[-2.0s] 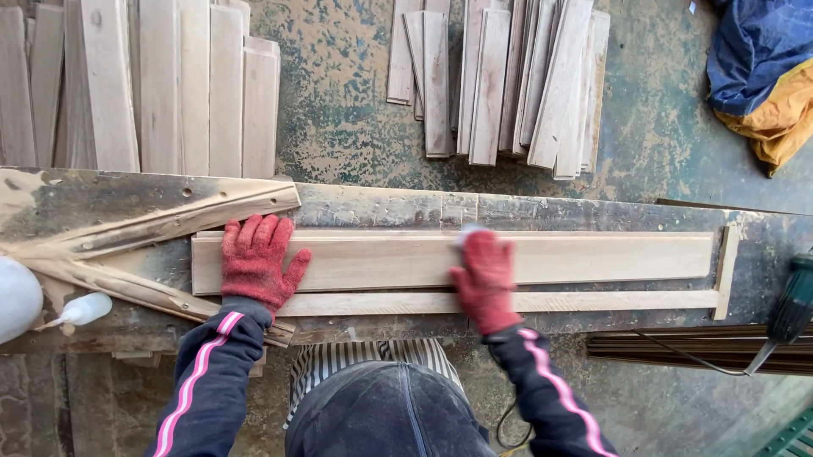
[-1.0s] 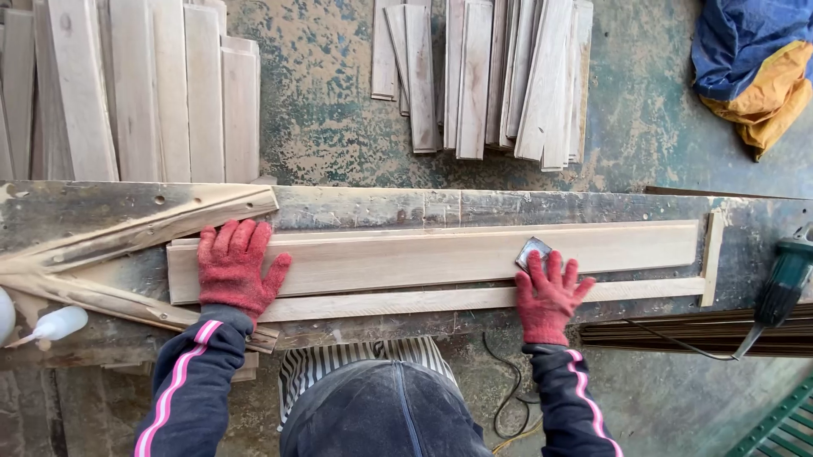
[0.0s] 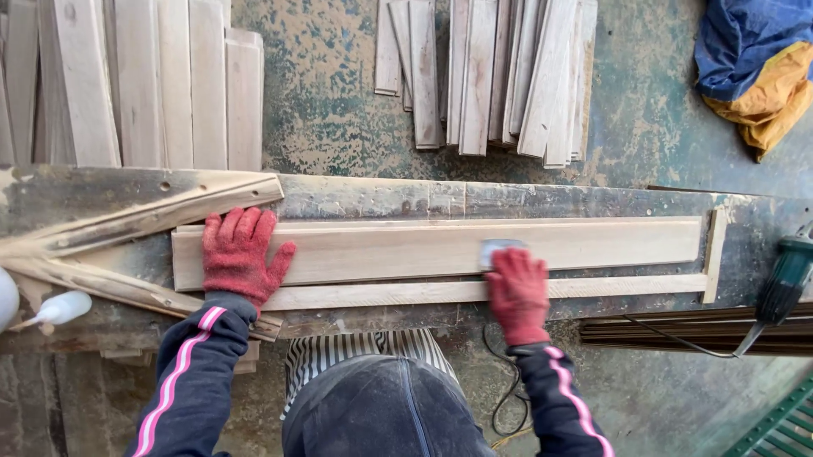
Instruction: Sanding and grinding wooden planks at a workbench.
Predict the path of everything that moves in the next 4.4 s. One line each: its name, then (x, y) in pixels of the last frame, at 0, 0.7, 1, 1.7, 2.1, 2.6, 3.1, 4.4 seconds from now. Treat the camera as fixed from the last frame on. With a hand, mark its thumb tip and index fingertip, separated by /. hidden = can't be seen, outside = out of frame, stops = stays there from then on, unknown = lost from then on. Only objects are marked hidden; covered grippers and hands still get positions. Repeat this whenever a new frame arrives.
small folded sandpaper piece: (500, 254) (436, 259) (460, 256) (394, 264) (375, 266) (379, 265) (373, 265) (362, 274)
right hand: (476, 276)/(482, 253) (408, 297)/(413, 272) (444, 284)/(442, 262) (396, 278)/(394, 267) (375, 277)/(374, 275) (381, 276)/(376, 272) (373, 276)/(366, 272) (368, 285)/(358, 279)

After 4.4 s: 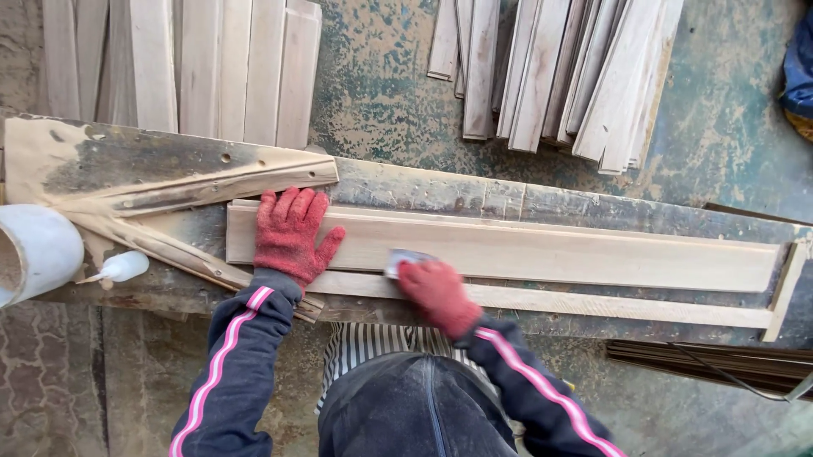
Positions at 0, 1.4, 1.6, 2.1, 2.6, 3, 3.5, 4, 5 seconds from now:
long pale wooden plank: (493, 250) (497, 257) (504, 259) (505, 259) (510, 255) (507, 257) (510, 252) (509, 259) (484, 276)
small folded sandpaper piece: (406, 263) (569, 244) (435, 233) (573, 229) (592, 243) (538, 261) (526, 254) (520, 267) (354, 262)
right hand: (411, 275)/(402, 268) (549, 247)/(554, 245) (430, 244)/(434, 241) (555, 231)/(553, 236) (567, 247)/(569, 247) (527, 273)/(522, 271) (519, 265)/(513, 259) (508, 276)/(508, 272) (355, 294)/(358, 266)

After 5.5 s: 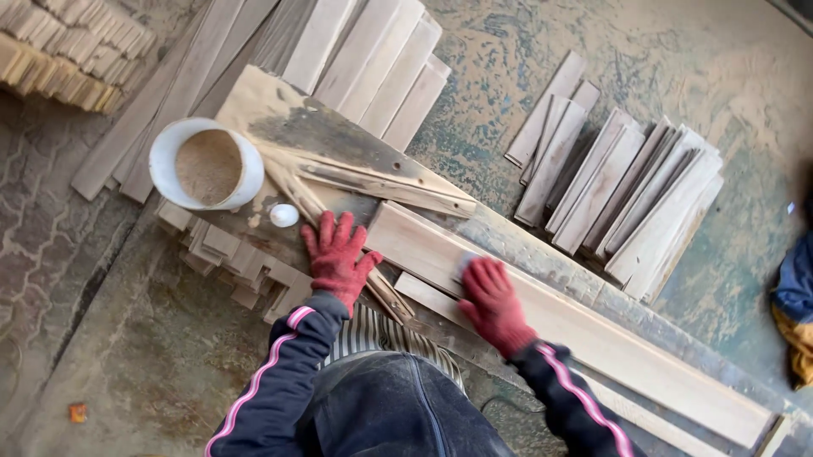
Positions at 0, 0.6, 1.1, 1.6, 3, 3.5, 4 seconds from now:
small folded sandpaper piece: (467, 267) (542, 309) (384, 225) (418, 248) (424, 233) (501, 301) hidden
left hand: (381, 257)/(362, 231) (376, 250)/(371, 234) (363, 245)/(360, 235) stops
right hand: (455, 306)/(461, 271) (529, 345)/(532, 308) (386, 270)/(384, 230) (414, 287)/(411, 258) (418, 278)/(419, 246) (496, 332)/(493, 302) (425, 304)/(424, 270)

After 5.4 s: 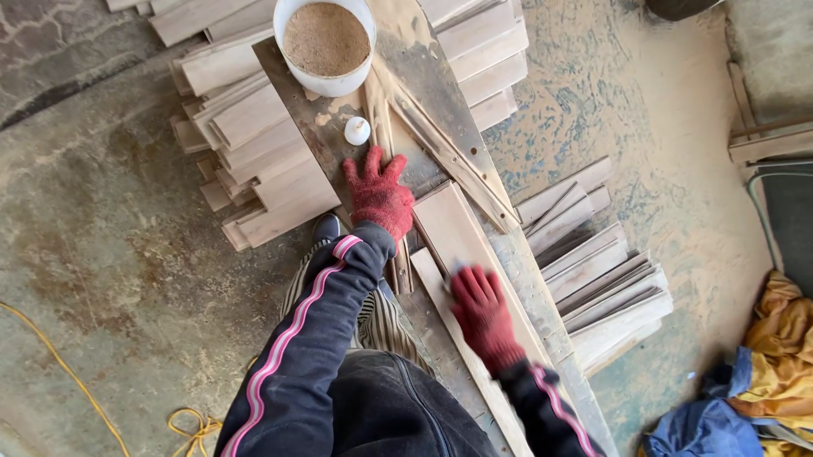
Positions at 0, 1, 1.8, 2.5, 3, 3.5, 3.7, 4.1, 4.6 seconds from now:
small folded sandpaper piece: (456, 273) hidden hidden (463, 245) (461, 251) (467, 225) (464, 222) stops
left hand: (404, 198)/(403, 194) (421, 210)/(418, 211) (406, 220)/(412, 211) (414, 219)/(420, 208) stops
right hand: (447, 300)/(450, 273) (455, 295)/(458, 272) (424, 229)/(443, 215) (432, 250)/(451, 238) (425, 250)/(449, 243) (423, 214)/(443, 204) (460, 243)/(483, 233) (412, 212)/(439, 197) (450, 309)/(473, 306)

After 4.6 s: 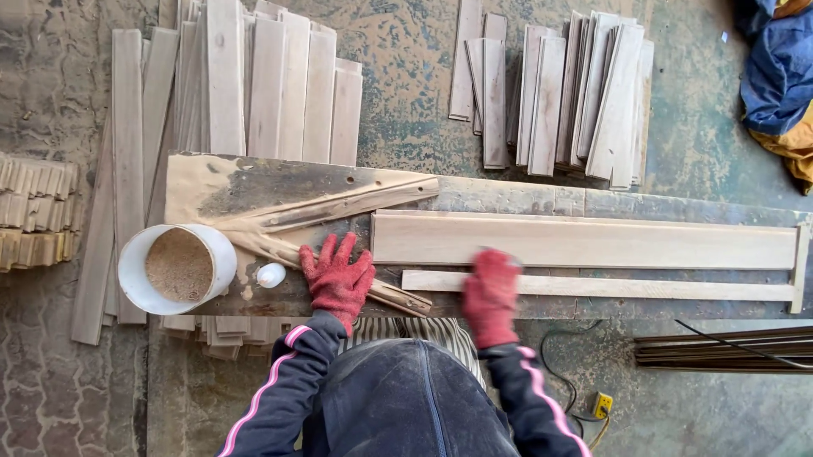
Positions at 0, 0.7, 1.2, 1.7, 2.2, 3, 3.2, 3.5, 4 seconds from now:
long pale wooden plank: (584, 244) (584, 244) (593, 243) (631, 242) (626, 243) (696, 242) (656, 238) (668, 241) (715, 237)
small folded sandpaper piece: (399, 230) (405, 232) (477, 256) (667, 251) (711, 244) (759, 268) (691, 250) (801, 237) (798, 252)
left hand: (372, 270)/(368, 255) (371, 267)/(367, 251) (378, 239)/(364, 225) (365, 226)/(360, 228) (345, 241)/(328, 239) (517, 227)/(510, 208) (624, 230)/(623, 210) (650, 249)/(630, 218) (667, 273)/(648, 223)
right hand: (472, 274)/(483, 252) (377, 266)/(376, 240) (444, 274)/(452, 249) (626, 256)/(647, 240) (671, 251)/(692, 230) (711, 256)/(723, 251) (666, 268)/(675, 242) (766, 242)/(773, 231) (760, 257)/(764, 244)

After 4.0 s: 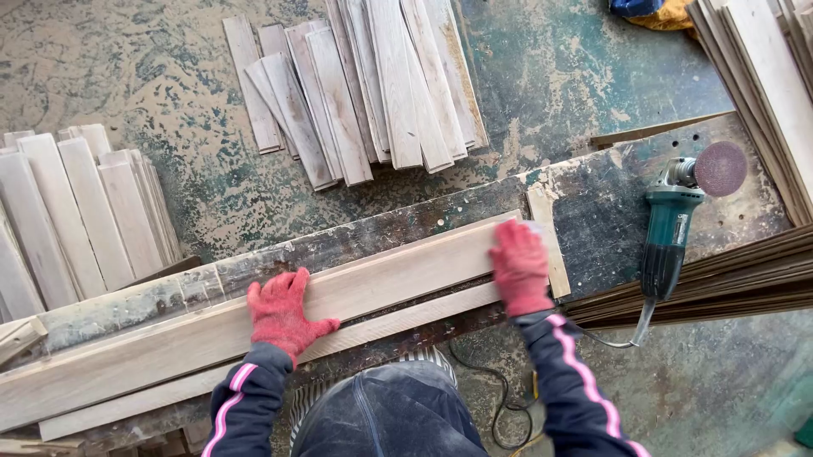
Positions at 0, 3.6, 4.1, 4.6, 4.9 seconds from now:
long pale wooden plank: (260, 317) outside outside outside outside
left hand: (339, 324)/(306, 273) outside outside outside outside

